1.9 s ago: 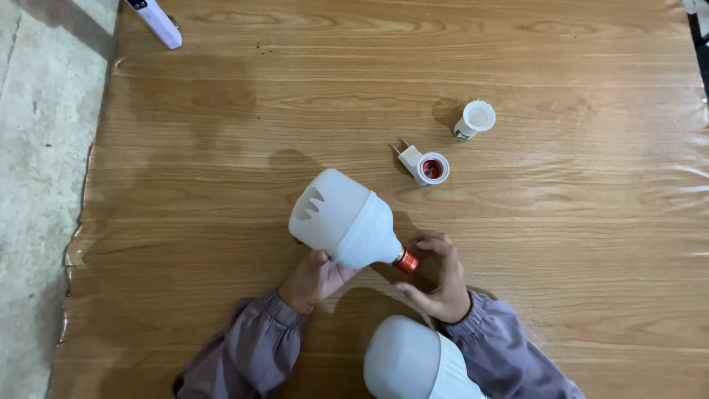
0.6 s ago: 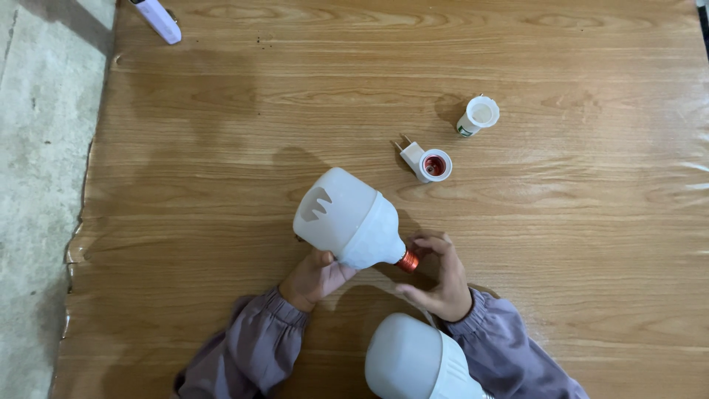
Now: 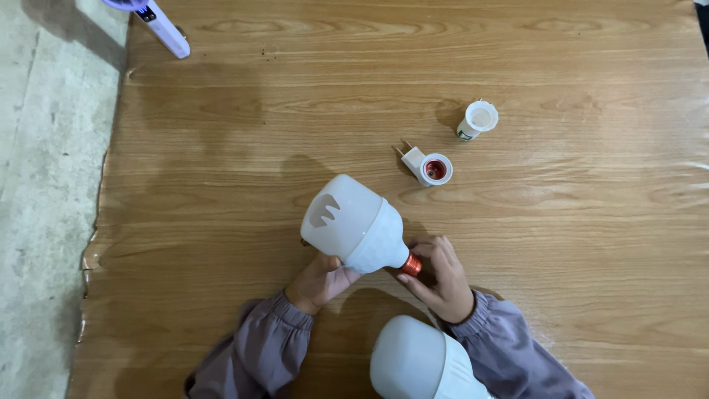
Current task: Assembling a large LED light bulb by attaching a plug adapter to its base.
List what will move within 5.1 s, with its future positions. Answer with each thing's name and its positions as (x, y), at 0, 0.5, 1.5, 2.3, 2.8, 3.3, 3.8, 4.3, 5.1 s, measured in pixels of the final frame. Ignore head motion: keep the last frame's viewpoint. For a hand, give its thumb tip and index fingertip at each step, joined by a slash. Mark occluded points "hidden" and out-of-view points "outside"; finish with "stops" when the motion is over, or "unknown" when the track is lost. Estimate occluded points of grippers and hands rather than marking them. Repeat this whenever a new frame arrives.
broken white bulb with red screw base: (357, 226) (359, 228) (360, 232) (365, 235) (359, 234) (361, 233) (363, 231) (367, 229) (378, 234)
left hand: (336, 259)/(362, 224) (338, 264)/(369, 225) (326, 257)/(354, 226) (334, 263)/(351, 255) (343, 281)/(363, 248) (363, 285)/(368, 234) (363, 281)/(369, 229) (364, 271)/(371, 228) (366, 285)/(359, 240)
right hand: (401, 276)/(414, 252) (409, 275)/(414, 257) (411, 276)/(411, 261) (415, 280)/(417, 256) (401, 279)/(409, 257) (402, 288)/(412, 269) (407, 280)/(415, 262) (405, 282)/(421, 264) (425, 282)/(419, 275)

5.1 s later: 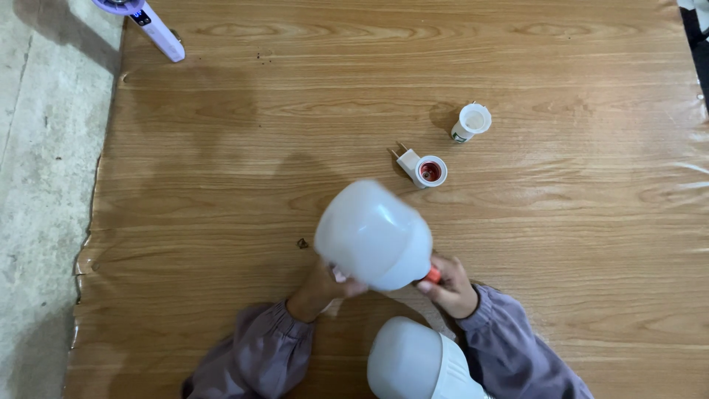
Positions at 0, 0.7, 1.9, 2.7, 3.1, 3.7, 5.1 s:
broken white bulb with red screw base: (373, 236) (359, 238) (355, 170) (547, 91) (522, 98) (495, 87) (507, 100)
left hand: (362, 287)/(355, 242) (359, 296)/(369, 246) (372, 216)/(350, 179) (515, 152)/(495, 50) (494, 154)/(464, 71) (456, 142)/(455, 71) (455, 140)/(458, 86)
right hand: (421, 284)/(415, 277) (402, 285)/(408, 265) (390, 288)/(390, 269) (395, 288)/(395, 277) (395, 286)/(394, 276) (472, 170)/(507, 151) (460, 153)/(475, 130)

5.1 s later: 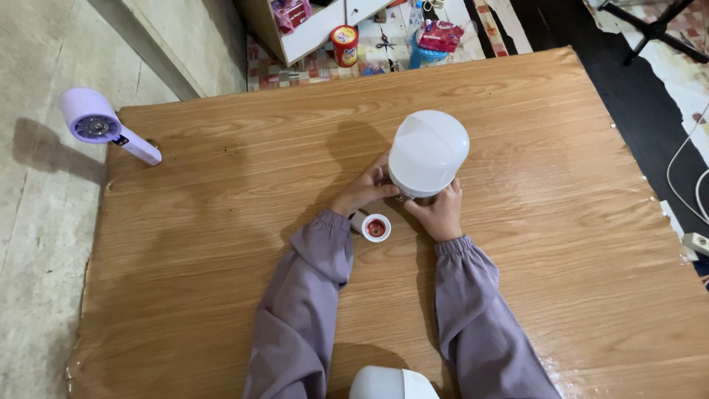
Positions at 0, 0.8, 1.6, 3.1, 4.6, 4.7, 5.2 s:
broken white bulb with red screw base: (428, 155) (428, 156) (427, 153) (435, 141) stops
ribbed white bulb with silver screw base: (391, 385) (391, 385) (391, 385) outside (376, 271) (363, 263) (346, 230)
white plug adapter with red-lined socket: (372, 226) (372, 226) (372, 226) (325, 231) (273, 246) (273, 257) (290, 275)
left hand: (400, 191)/(396, 144) (396, 177)/(403, 166) (377, 157)/(402, 166) (338, 264)/(295, 239) (237, 237)/(267, 230) (245, 236)/(267, 240) (275, 250)/(291, 259)
right hand: (407, 201)/(415, 180) (407, 203)/(415, 180) (408, 202)/(414, 183) (435, 386)/(363, 321) (409, 248)/(370, 221) (393, 233)/(363, 216) (383, 211)/(362, 195)

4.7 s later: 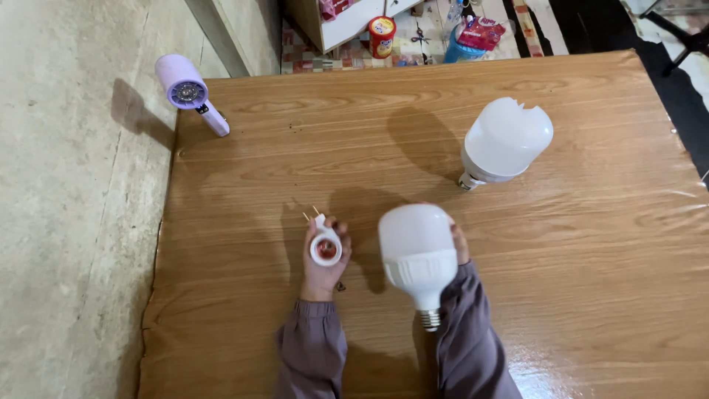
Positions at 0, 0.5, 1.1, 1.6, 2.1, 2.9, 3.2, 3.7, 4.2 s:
ribbed white bulb with silver screw base: (419, 256) (404, 223) (400, 216) (390, 235) (394, 256) (401, 244) stops
white plug adapter with red-lined socket: (325, 243) (342, 260) (334, 250) (323, 234) (322, 231) (330, 234) (331, 235) (330, 230) (331, 225)
left hand: (305, 220)/(326, 226) (338, 236)/(351, 246) (330, 225)/(345, 233) (318, 219)/(333, 224) (297, 220)/(328, 219) (333, 234)/(330, 214) (338, 235)/(331, 214) (332, 227)/(327, 214) (321, 227)/(329, 207)
right hand: (455, 228)/(421, 210) (446, 206)/(421, 190) (437, 214)/(433, 202) (419, 248)/(427, 198) (416, 281)/(421, 222) (412, 275)/(444, 216) stops

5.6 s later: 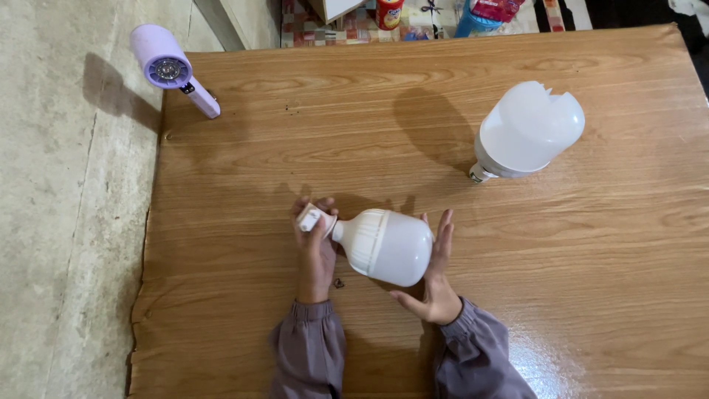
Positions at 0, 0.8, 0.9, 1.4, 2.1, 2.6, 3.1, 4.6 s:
ribbed white bulb with silver screw base: (383, 246) (366, 269) (368, 273) (386, 262) (367, 280) (373, 271) (373, 267) (412, 226)
white plug adapter with red-lined socket: (317, 221) (311, 210) (314, 211) (324, 214) (318, 213) (314, 215) (311, 213) (334, 221)
left hand: (326, 218)/(309, 197) (319, 216)/(308, 193) (323, 216)/(312, 192) (334, 217)/(324, 192) (325, 219)/(322, 197) (323, 220)/(317, 192) (319, 217)/(314, 193) (339, 224)/(329, 203)
right hand: (392, 291)/(455, 224) (371, 306)/(403, 284) (367, 312)/(405, 285) (394, 305)/(446, 248) (367, 319)/(391, 303) (366, 323)/(427, 260) (370, 308)/(429, 270) (458, 258)/(461, 216)

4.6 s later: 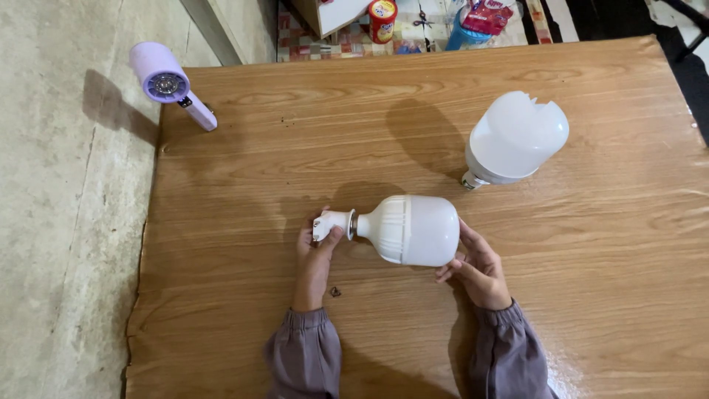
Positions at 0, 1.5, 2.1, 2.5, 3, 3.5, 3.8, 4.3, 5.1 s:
ribbed white bulb with silver screw base: (410, 229) (405, 229) (408, 232) (395, 254) (411, 249) (407, 243) (405, 243) stops
right hand: (456, 261)/(458, 219) (458, 252)/(451, 229) (449, 259)/(456, 229) (423, 295)/(451, 238) (461, 272)/(447, 233) (463, 258)/(460, 229) (457, 264)/(458, 229) (455, 268)/(456, 226) (451, 267)/(452, 233)

